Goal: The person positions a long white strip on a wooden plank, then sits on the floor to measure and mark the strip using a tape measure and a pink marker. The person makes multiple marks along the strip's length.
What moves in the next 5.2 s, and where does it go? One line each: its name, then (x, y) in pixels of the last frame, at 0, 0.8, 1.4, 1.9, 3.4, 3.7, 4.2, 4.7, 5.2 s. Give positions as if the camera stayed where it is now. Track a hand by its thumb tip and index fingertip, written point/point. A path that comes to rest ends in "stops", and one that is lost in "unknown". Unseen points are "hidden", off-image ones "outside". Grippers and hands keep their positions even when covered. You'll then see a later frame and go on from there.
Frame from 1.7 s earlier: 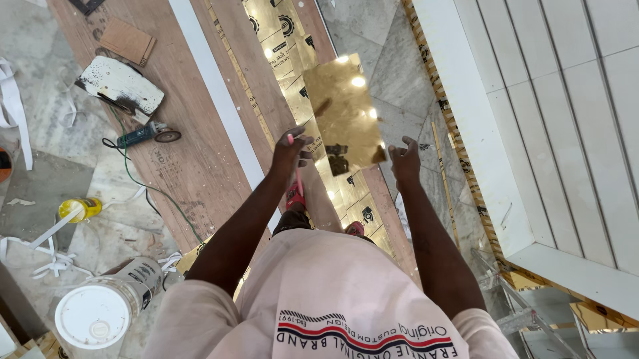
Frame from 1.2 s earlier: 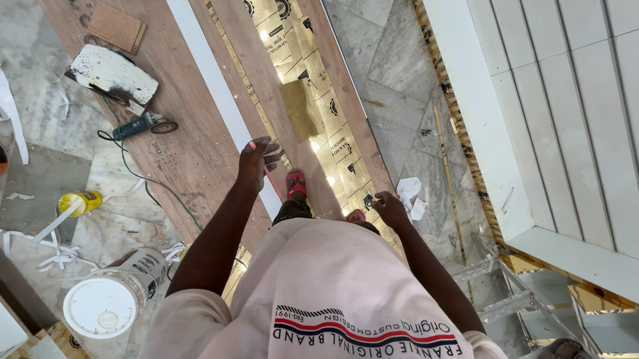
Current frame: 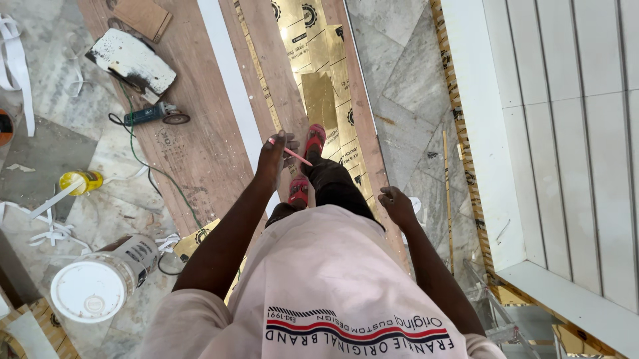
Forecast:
pink marker pen: (292, 153) (330, 54) outside outside outside outside outside outside outside
left hand: (282, 133)/(292, 138) (335, 47)/(334, 44) outside outside outside outside outside outside outside
right hand: (380, 198)/(384, 192) (361, 65)/(365, 53) outside outside outside outside outside outside outside

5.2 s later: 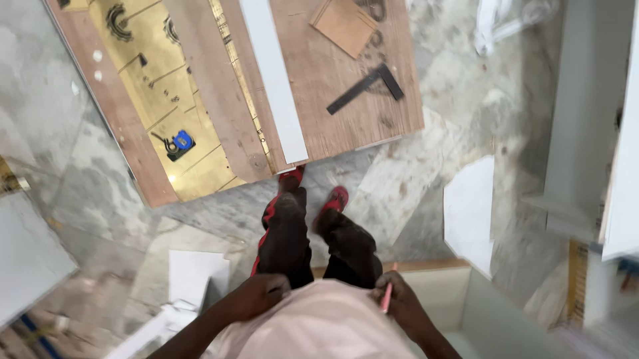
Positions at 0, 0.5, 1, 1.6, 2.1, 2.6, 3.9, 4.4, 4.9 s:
pink marker pen: (387, 292) (315, 177) (311, 147) (332, 126) (318, 131) (311, 131) (347, 101) (342, 99) (341, 100)
blue tape measure: (181, 144) (181, 144) (189, 137) (282, 152) (288, 142) (293, 136) (277, 114) stops
left hand: (284, 294)/(282, 294) (215, 161)/(185, 148) (196, 143)/(185, 137) (288, 154)/(289, 149) (295, 141)/(294, 138) (305, 137)/(294, 126) unknown
right hand: (378, 294)/(381, 291) (307, 183)/(308, 174) (306, 150)/(305, 147) (325, 123)/(322, 130) (309, 130)/(308, 127) (301, 136)/(304, 131) (338, 99)/(340, 95) (336, 98)/(335, 96) (336, 98)/(335, 96)

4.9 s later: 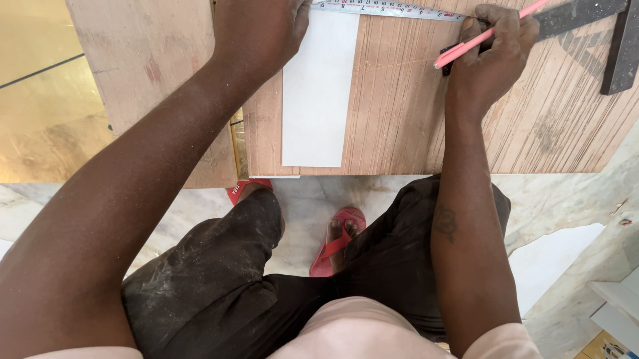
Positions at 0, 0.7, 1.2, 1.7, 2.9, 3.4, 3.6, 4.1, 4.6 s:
pink marker pen: (489, 34) (494, 24) (551, 16) (486, 27) (458, 33) stops
blue tape measure: (298, 10) (298, 11) (278, 35) (297, 7) stops
right hand: (473, 25)/(480, 16) (474, 17)/(482, 11) outside outside (447, 16)/(457, 9) stops

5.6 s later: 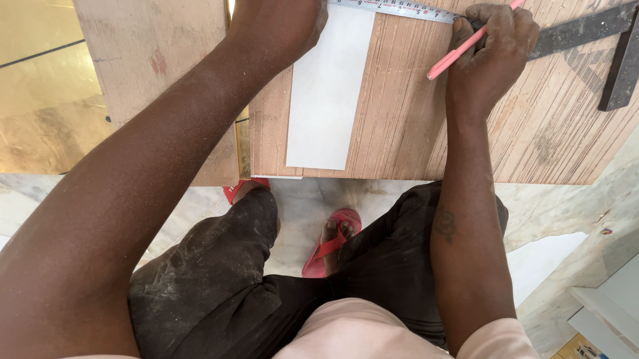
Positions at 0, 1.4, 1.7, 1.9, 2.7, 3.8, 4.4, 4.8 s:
pink marker pen: (472, 39) (474, 39) (484, 81) (453, 139) (428, 152) (434, 158) (459, 170) (426, 175)
blue tape measure: (313, 5) (315, 7) (286, 92) (276, 155) (281, 167) (281, 176) stops
left hand: (318, 3)/(312, 3) (314, 4)/(311, 10) (316, 65)/(306, 65) (302, 122)/(300, 125) (296, 146)/(300, 140) (297, 148)/(301, 141) (301, 154)/(307, 144) (302, 154)/(309, 144)
right hand: (461, 24)/(472, 21) (470, 32)/(479, 23) (472, 70)/(484, 65) (429, 142)/(439, 138) (422, 159)/(422, 155) (435, 162)/(429, 160) (431, 166)/(441, 140) (398, 164)/(399, 167)

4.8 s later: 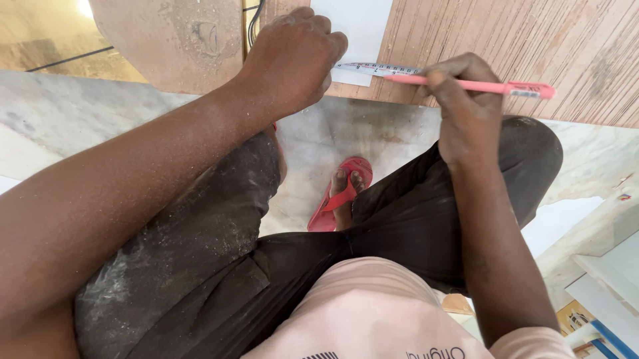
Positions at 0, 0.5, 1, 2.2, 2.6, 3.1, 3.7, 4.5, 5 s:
pink marker pen: (469, 85) (455, 84) (448, 85) (444, 84) stops
right hand: (436, 70)/(435, 78) (412, 77)/(417, 79) (400, 75)/(412, 82) (396, 75)/(408, 82) stops

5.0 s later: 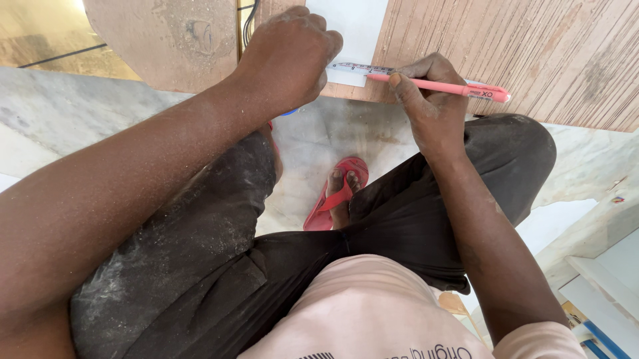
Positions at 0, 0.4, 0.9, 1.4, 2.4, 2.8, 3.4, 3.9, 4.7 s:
pink marker pen: (438, 86) (438, 86) (437, 87) (446, 88) (430, 98) stops
right hand: (392, 75)/(404, 82) (392, 75)/(402, 82) (391, 77)/(402, 83) (408, 75)/(410, 79) (390, 85)/(395, 86) stops

